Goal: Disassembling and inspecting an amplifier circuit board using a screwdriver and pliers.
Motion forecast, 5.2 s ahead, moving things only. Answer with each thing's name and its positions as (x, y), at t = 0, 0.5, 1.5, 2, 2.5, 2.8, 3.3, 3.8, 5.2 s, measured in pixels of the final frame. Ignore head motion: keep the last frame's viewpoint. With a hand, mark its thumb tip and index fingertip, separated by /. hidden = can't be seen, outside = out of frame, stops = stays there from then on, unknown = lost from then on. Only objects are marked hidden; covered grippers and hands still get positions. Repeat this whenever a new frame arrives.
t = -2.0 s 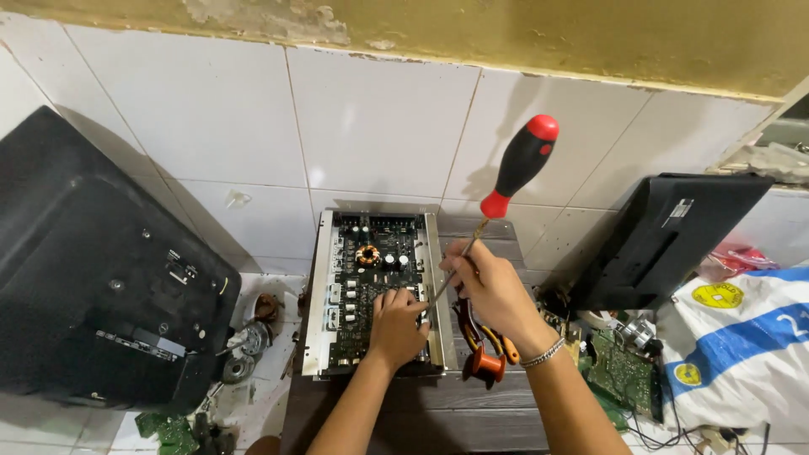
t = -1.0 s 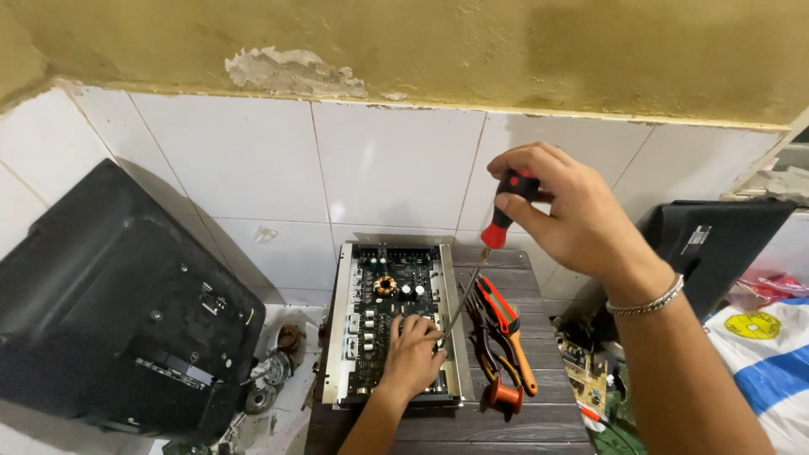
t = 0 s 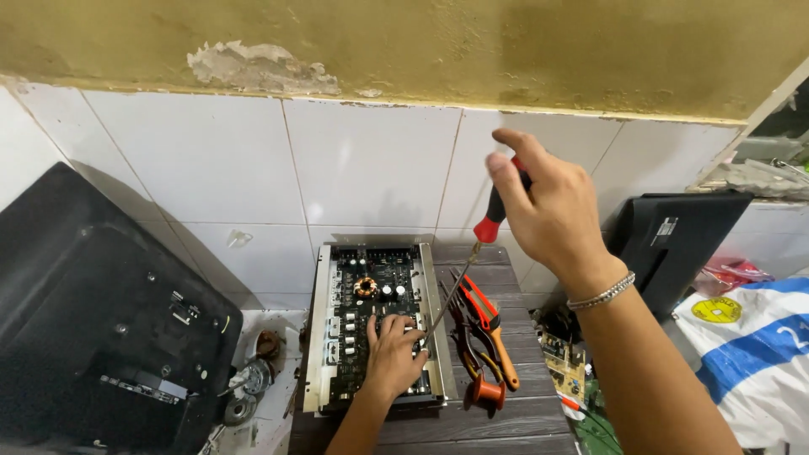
long screwdriver with red and black handle: (489, 226) (498, 227) (492, 227) (482, 226) (482, 226) (445, 244) (453, 244) (459, 244) (315, 256)
left hand: (430, 354)/(424, 338) (429, 353)/(423, 337) (429, 354)/(424, 336) (430, 359)/(425, 337) (432, 359)/(424, 336) (431, 356)/(424, 336) (431, 356)/(421, 337) (422, 342)/(416, 317) (339, 333)/(342, 326)
right hand: (498, 160)/(495, 140) (495, 175)/(502, 151) (489, 166)/(509, 159) (484, 188)/(487, 163) (496, 150)/(500, 160) (438, 178)/(453, 187) (460, 158)/(473, 176) (470, 151)/(478, 168) (327, 177)/(315, 169)

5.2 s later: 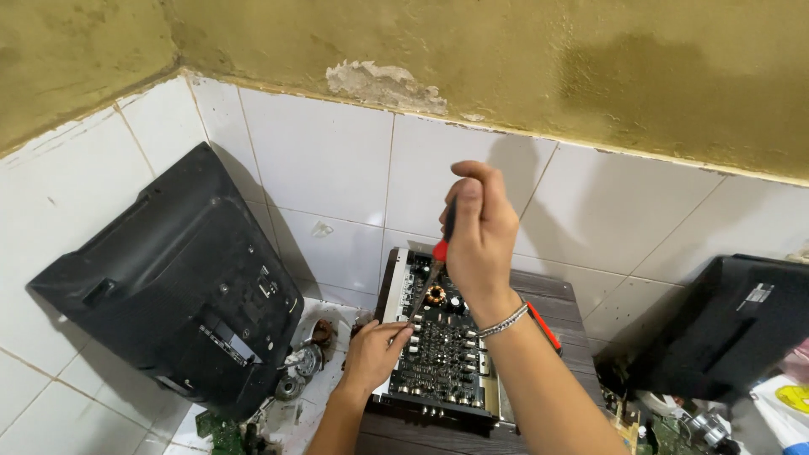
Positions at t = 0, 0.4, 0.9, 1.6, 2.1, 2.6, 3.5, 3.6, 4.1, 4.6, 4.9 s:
long screwdriver with red and black handle: (442, 248) (434, 189) (399, 221) (416, 222) (422, 223) (442, 239) (457, 250) (460, 254) (566, 288) (677, 427) (597, 414)
small metal clamp plate: hidden hidden hidden hidden hidden hidden hidden hidden (410, 339) (458, 338) (458, 363)
left hand: (409, 331)/(410, 326) (389, 344)/(375, 311) (389, 320)/(385, 297) (409, 294)/(410, 286) (411, 300)/(412, 285) (405, 355)/(399, 332) (403, 358)/(394, 334) (404, 357)/(397, 337) (417, 350)/(408, 334) (458, 341)/(458, 338) (453, 363)/(457, 364)
right hand: (472, 182)/(453, 175) (424, 172)/(411, 182) (420, 153)/(385, 172) (401, 249)/(389, 249) (413, 251)/(412, 263) (422, 265)/(412, 248) (422, 273)/(444, 300) (439, 287)/(432, 289) (504, 305)/(503, 315) (634, 376)/(626, 357) (575, 385)/(567, 364)

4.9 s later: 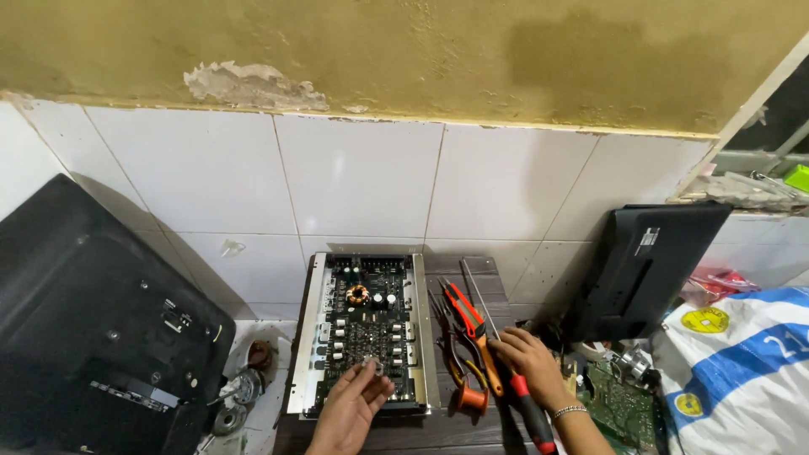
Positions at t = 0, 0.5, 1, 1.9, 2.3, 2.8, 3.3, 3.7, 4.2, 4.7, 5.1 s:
long screwdriver with red and black handle: (518, 382) (509, 378) (504, 368) (503, 377) stops
small metal clamp plate: (372, 364) (387, 364) (385, 368) (419, 378) (422, 396) (438, 418) (451, 422) stops
left hand: (369, 364)/(374, 364) (391, 372)/(394, 362) (394, 375)/(391, 367) (423, 389)/(424, 386) (423, 404)/(421, 401) (435, 426)/(434, 423) (453, 436)/(441, 418) (448, 400)/(451, 402) (443, 400)/(445, 406) stops
right hand: (499, 357)/(489, 339) (498, 347)/(495, 330) (498, 366)/(510, 355) (439, 386)/(428, 377) (434, 400)/(428, 392) (446, 418)/(446, 417) (477, 409)/(479, 411) (451, 402)/(456, 406) stops

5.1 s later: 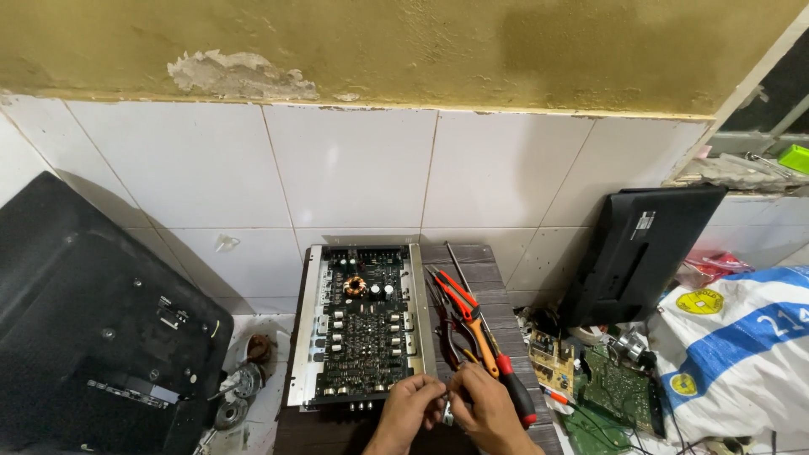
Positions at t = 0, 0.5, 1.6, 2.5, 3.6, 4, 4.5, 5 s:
left hand: (444, 384)/(443, 396) (447, 386)/(448, 390) (446, 384)/(450, 388) (439, 378)/(444, 383) (435, 397)/(439, 399) stops

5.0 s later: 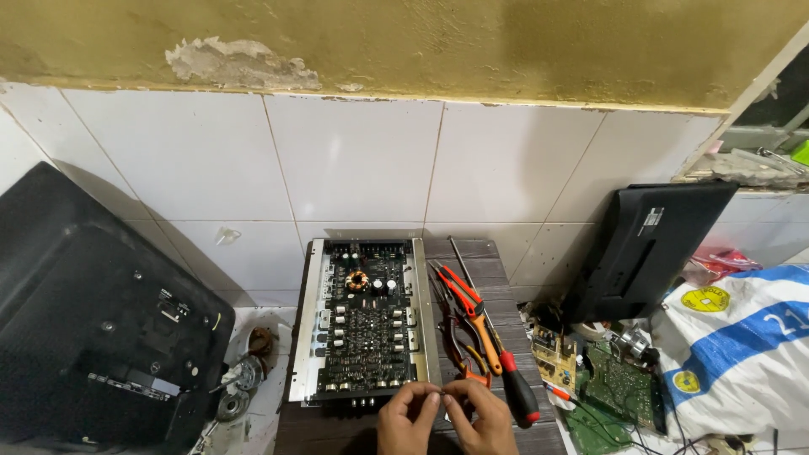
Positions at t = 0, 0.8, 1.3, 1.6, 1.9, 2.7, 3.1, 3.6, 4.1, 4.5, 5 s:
red-orange utility knife: (460, 288) (460, 288) (460, 288) (460, 288) (460, 288) (460, 288) (455, 285) (466, 262) (489, 338) (467, 395) (453, 411)
small metal clamp plate: (447, 416) (447, 416) (447, 416) (447, 416) (447, 416) (443, 419) (406, 408) (384, 398) (391, 386) (401, 394) (401, 401)
left hand: (435, 395)/(440, 394) (447, 404)/(449, 409) (436, 395)/(443, 397) (433, 392)/(441, 395) (435, 405)/(439, 407) (439, 430)/(436, 426) (401, 406)/(410, 402) (389, 392)/(397, 388) (393, 378)/(401, 375) (404, 379)/(409, 394) (406, 387)/(409, 401)
right hand: (445, 398)/(442, 393) (457, 406)/(454, 410) (452, 395)/(445, 392) (442, 401)/(437, 393) (464, 394)/(460, 385) (475, 405)/(478, 400) (468, 295)/(478, 279) (474, 271)/(476, 279) (505, 335)/(482, 317) (471, 398)/(449, 378) (462, 412)/(431, 387)

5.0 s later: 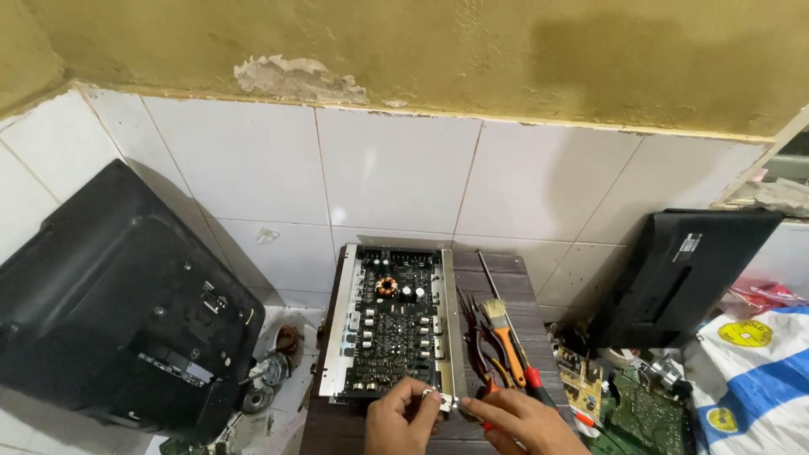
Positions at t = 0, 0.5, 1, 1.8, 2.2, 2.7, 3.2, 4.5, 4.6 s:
red-orange utility knife: (484, 420) (477, 422) (472, 426) (475, 429) (483, 422) (506, 402) (544, 386) (482, 437) (483, 437)
left hand: (436, 394)/(439, 407) (433, 396)/(434, 409) (434, 401)/(433, 413) (439, 391)/(454, 399) (437, 397)/(455, 401) (440, 401)/(454, 411) (447, 400)/(460, 414) (447, 397)/(462, 400) (446, 401)/(458, 396)
right hand: (489, 424)/(460, 396) (481, 427)/(456, 393) (477, 432)/(446, 399) (477, 439)/(444, 403) (479, 433)/(454, 397) (497, 406)/(485, 368) (539, 394)/(535, 354) (478, 450)/(459, 414) (479, 444)/(460, 417)

